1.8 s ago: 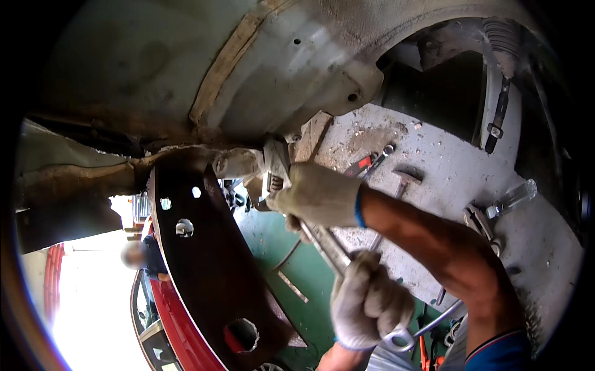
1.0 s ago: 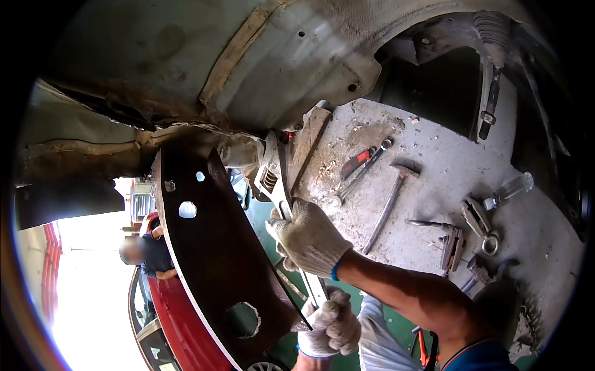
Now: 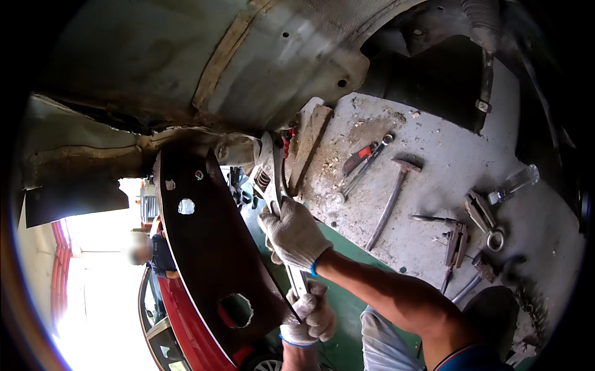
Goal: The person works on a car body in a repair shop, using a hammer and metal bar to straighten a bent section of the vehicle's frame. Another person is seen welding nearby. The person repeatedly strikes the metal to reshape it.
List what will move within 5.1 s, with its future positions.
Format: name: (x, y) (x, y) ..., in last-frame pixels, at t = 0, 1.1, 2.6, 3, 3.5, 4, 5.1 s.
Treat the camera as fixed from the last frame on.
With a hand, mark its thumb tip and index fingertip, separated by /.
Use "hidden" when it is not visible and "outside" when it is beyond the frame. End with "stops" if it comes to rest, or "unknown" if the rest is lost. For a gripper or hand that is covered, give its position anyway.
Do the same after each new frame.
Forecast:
large silver adjustable wrench: (286, 236) (372, 229) (341, 184) (334, 196) stops
small slim-headed hammer: (391, 201) (391, 201) (391, 201) (391, 205) (398, 207) (363, 195) (312, 184)
heavy sledgehammer with metal handle: (468, 288) (468, 288) (468, 288) (468, 288) (460, 294) (458, 297) (478, 290)
left hand: (311, 297)/(325, 286) (384, 273)/(385, 275) (332, 223)/(320, 220) (383, 240)/(378, 228) (399, 232)/(393, 233) (393, 229)/(389, 227) (336, 219)/(335, 215)
right hand: (264, 213)/(266, 219) (343, 222)/(347, 225) (369, 214)/(373, 213) (389, 228)/(395, 228) (467, 284)/(474, 291) (469, 282)/(469, 294) (465, 284)/(467, 276)

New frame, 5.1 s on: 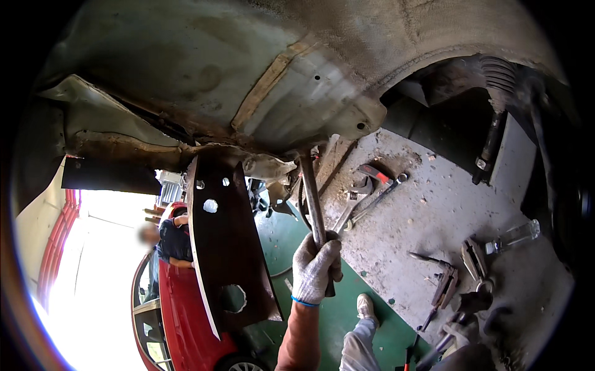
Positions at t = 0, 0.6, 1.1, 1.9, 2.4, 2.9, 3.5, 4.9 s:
small slim-headed hammer: (315, 211) (375, 261) stops
heavy sledgehammer with metal handle: (456, 332) (444, 223) (353, 166) (479, 172) (409, 176) (358, 194) (354, 189) (377, 168)
left hand: (336, 242)/(337, 239) (375, 287)/(371, 287) (203, 291)/(206, 271) (223, 290)/(193, 234) stops
right hand: (447, 325)/(452, 318) (423, 247)/(431, 243) (330, 195)/(339, 187) (418, 153)/(415, 170) (383, 183)/(385, 185) (342, 211)/(349, 212) (333, 201)/(340, 205) (342, 175)/(349, 182)

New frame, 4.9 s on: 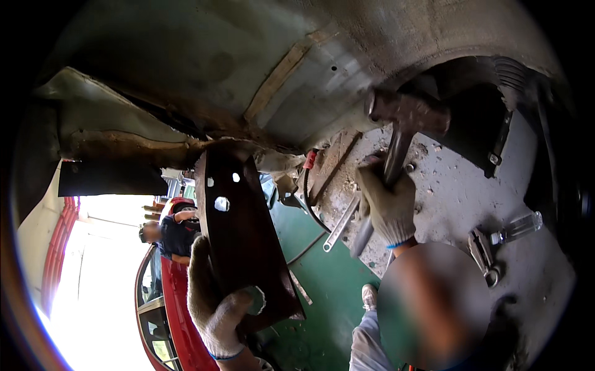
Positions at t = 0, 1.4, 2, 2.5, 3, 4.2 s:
heavy sledgehammer with metal handle: (394, 162) (341, 185) (528, 253) (389, 196) (534, 230) (384, 217)
left hand: (242, 300)/(203, 239) (243, 302)/(202, 242) (247, 305)/(220, 248) (241, 302)/(216, 249) (241, 308)/(215, 247) (235, 306)/(207, 251)
right hand: (357, 169)/(363, 176) (313, 195)/(319, 205) (559, 230)/(552, 225) (368, 214)/(375, 216) (517, 205)/(517, 206) (370, 233)/(374, 236)

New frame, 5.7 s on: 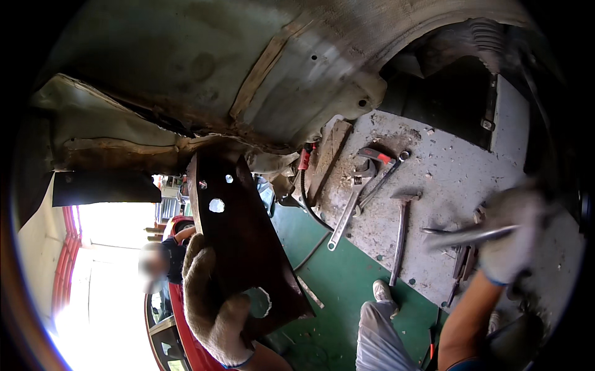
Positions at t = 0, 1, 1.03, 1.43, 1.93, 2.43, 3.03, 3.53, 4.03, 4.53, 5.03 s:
heavy sledgehammer with metal handle: (497, 232) (341, 174) (340, 174) (501, 169) (339, 185) (323, 194) (519, 183) (437, 171) (355, 167) (392, 168) (504, 194)
right hand: (504, 193)/(503, 196) (333, 184)/(344, 186) (331, 184)/(342, 187) (478, 157)/(474, 158) (319, 190)/(326, 198) (303, 196)/(312, 205) (542, 169)/(529, 165) (414, 179)/(425, 180) (397, 164)/(407, 162) (362, 190)/(370, 192) (474, 199)/(468, 207)

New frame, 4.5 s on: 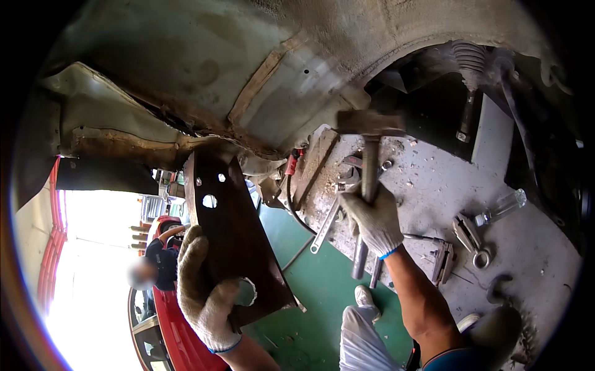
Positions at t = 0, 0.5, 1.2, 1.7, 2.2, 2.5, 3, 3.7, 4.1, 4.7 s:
heavy sledgehammer with metal handle: (369, 174) (471, 197) (416, 179) (408, 190) (449, 183) (517, 203) (429, 173) (395, 176) (504, 201) (421, 179)
right hand: (341, 193)/(348, 196) (442, 201)/(437, 209) (388, 199)/(394, 202) (456, 174)/(456, 162) (416, 196)/(423, 203) (520, 191)/(522, 174) (396, 201)/(405, 198) (371, 198)/(378, 198) (501, 170)/(498, 179) (394, 196)/(403, 197)

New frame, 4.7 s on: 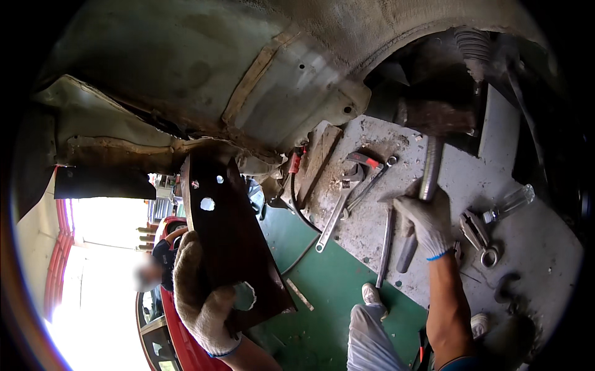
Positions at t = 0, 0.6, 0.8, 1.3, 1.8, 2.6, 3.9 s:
heavy sledgehammer with metal handle: (430, 176) (389, 155) (419, 175) (401, 179) (445, 184) (417, 168) (394, 174)
right hand: (401, 195)/(411, 195) (378, 177)/(379, 177) (384, 196)/(394, 194) (395, 178)/(392, 183) (411, 185)/(413, 188) (386, 180)/(395, 181) (404, 163)/(400, 170)

